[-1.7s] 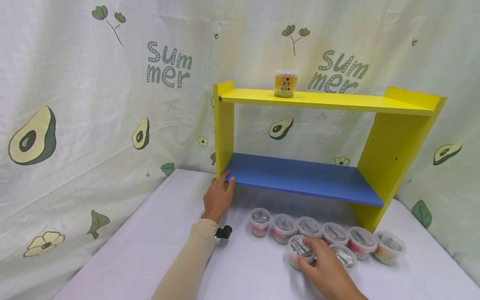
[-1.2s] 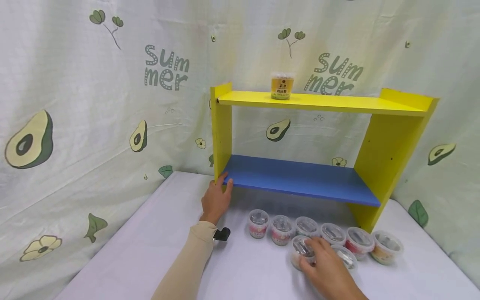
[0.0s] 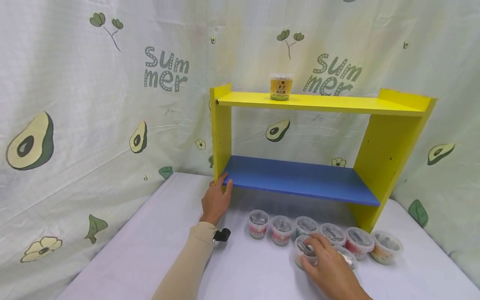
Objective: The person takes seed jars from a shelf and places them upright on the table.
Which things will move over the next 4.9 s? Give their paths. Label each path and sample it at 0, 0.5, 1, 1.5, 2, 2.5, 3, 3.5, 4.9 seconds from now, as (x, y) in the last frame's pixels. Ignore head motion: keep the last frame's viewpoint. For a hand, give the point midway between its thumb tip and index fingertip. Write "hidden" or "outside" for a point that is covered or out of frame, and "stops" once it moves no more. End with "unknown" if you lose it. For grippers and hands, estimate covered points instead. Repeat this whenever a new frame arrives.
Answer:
right hand: (304, 255) (306, 249) (316, 226) (322, 210) (326, 197) (332, 174) (334, 137) (335, 105) (304, 70)

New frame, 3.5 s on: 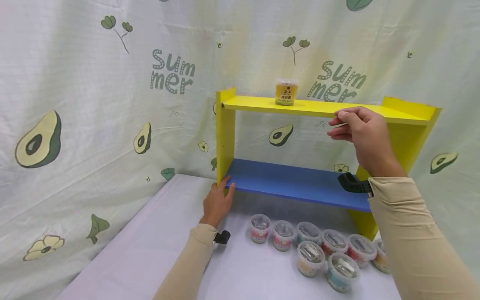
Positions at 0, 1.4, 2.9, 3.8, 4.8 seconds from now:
clear seed jar with yellow-orange label: (286, 92) (286, 92) (285, 93) (293, 87) (298, 89)
right hand: (341, 112) (310, 76) (291, 78) (303, 75) (308, 75)

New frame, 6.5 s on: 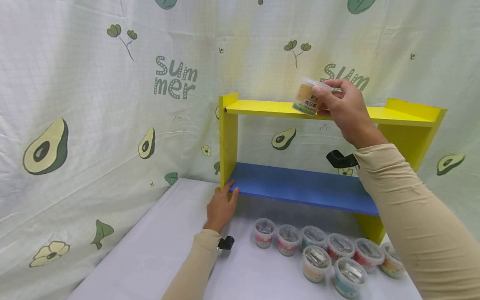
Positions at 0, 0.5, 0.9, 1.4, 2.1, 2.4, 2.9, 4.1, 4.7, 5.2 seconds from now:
clear seed jar with yellow-orange label: (308, 97) (317, 107) (317, 123) (319, 145) (319, 169) (317, 177) (317, 187) (292, 228) (283, 243) (282, 252)
right hand: (322, 85) (330, 97) (332, 113) (332, 137) (332, 161) (329, 171) (329, 180) (299, 222) (286, 241) (284, 251)

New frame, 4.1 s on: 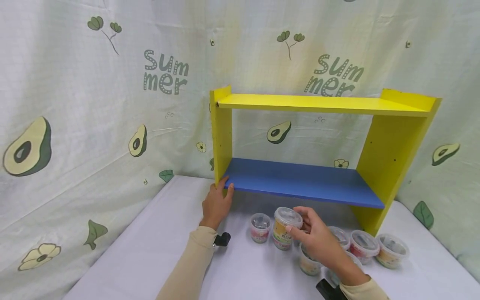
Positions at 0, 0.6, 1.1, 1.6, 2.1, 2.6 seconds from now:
clear seed jar with yellow-orange label: (286, 225) (276, 240) (276, 249) (275, 253) (278, 253) (279, 251)
right hand: (293, 219) (280, 238) (277, 248) (274, 252) (279, 258) (279, 256)

